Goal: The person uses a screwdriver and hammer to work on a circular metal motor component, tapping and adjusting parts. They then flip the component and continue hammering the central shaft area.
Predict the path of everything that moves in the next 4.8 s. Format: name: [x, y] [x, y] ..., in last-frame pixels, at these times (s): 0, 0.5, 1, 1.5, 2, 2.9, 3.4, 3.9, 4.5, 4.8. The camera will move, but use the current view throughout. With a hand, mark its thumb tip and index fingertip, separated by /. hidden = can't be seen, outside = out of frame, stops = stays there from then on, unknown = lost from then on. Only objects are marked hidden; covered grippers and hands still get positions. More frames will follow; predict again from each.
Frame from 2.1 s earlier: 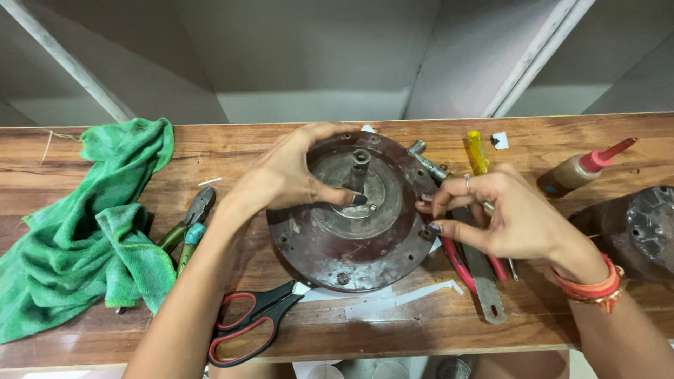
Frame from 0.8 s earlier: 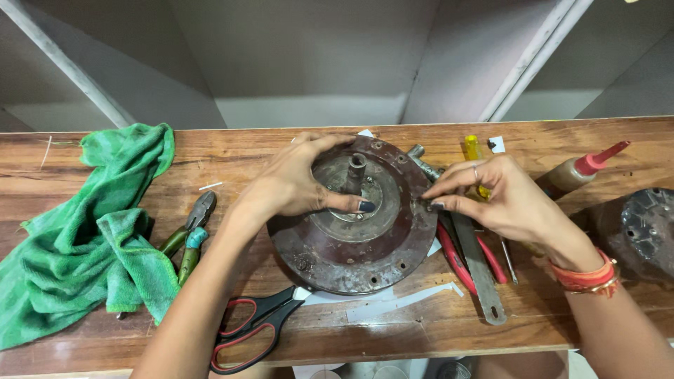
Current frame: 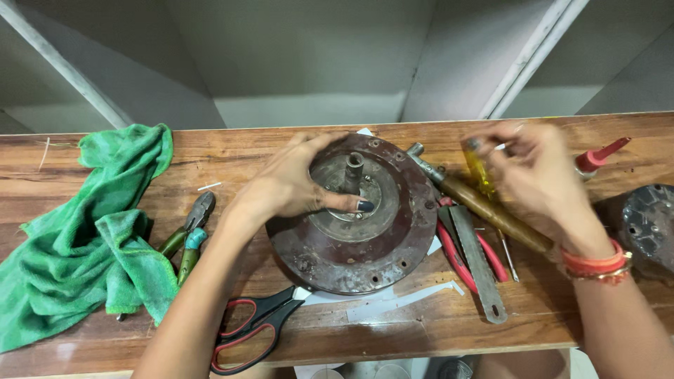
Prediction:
small metal screw: hidden hidden hidden hidden hidden [441, 201] [405, 184] [382, 148] stops
left hand: [357, 215]/[339, 135] [345, 214]/[295, 144] [326, 229]/[298, 131] [303, 193]/[292, 93] [311, 174]/[306, 110] [317, 167]/[310, 114] [326, 168]/[324, 123] stops
right hand: [482, 151]/[464, 145] [484, 161]/[474, 137] [447, 173]/[432, 176] [462, 176]/[445, 163] [465, 160]/[464, 155] [452, 206]/[447, 194] [412, 189]/[408, 181] [390, 152]/[385, 148] [437, 186]/[403, 161] [419, 183]/[406, 164]

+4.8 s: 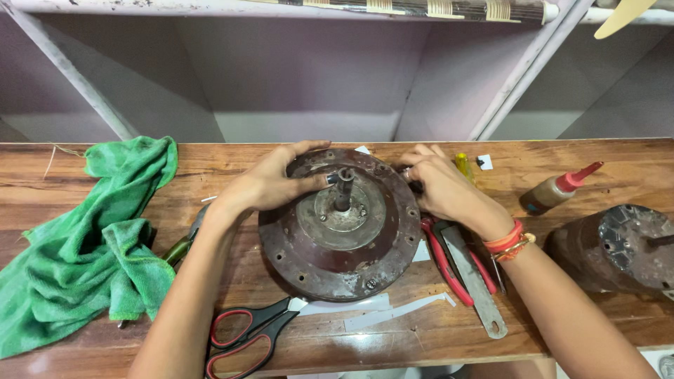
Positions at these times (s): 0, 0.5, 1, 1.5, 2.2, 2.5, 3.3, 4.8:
yellow-handled screwdriver: [465, 169] [465, 169] [465, 169] [465, 169] [465, 169] [465, 169] [467, 185] [447, 26]
right hand: [411, 199]/[400, 181] [398, 167]/[386, 153] [405, 168]/[384, 157] [408, 170]/[380, 157] [402, 169]/[379, 149] [395, 176]/[374, 158] [463, 190]/[483, 199] [420, 60]/outside

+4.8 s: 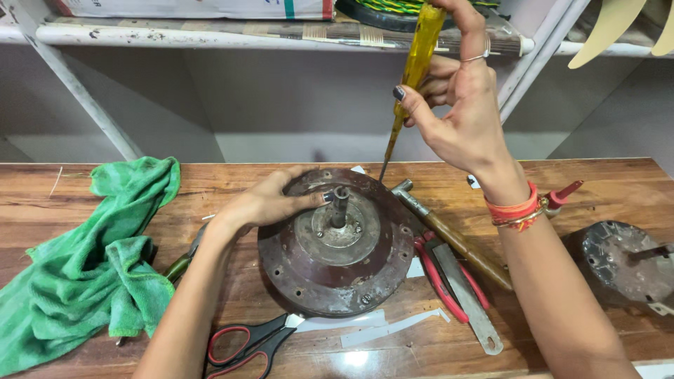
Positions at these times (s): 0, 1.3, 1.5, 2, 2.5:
right hand: [406, 89]/[446, 8] [405, 81]/[432, 12] [399, 82]/outside [404, 79]/[423, 4] [410, 63]/[426, 8]

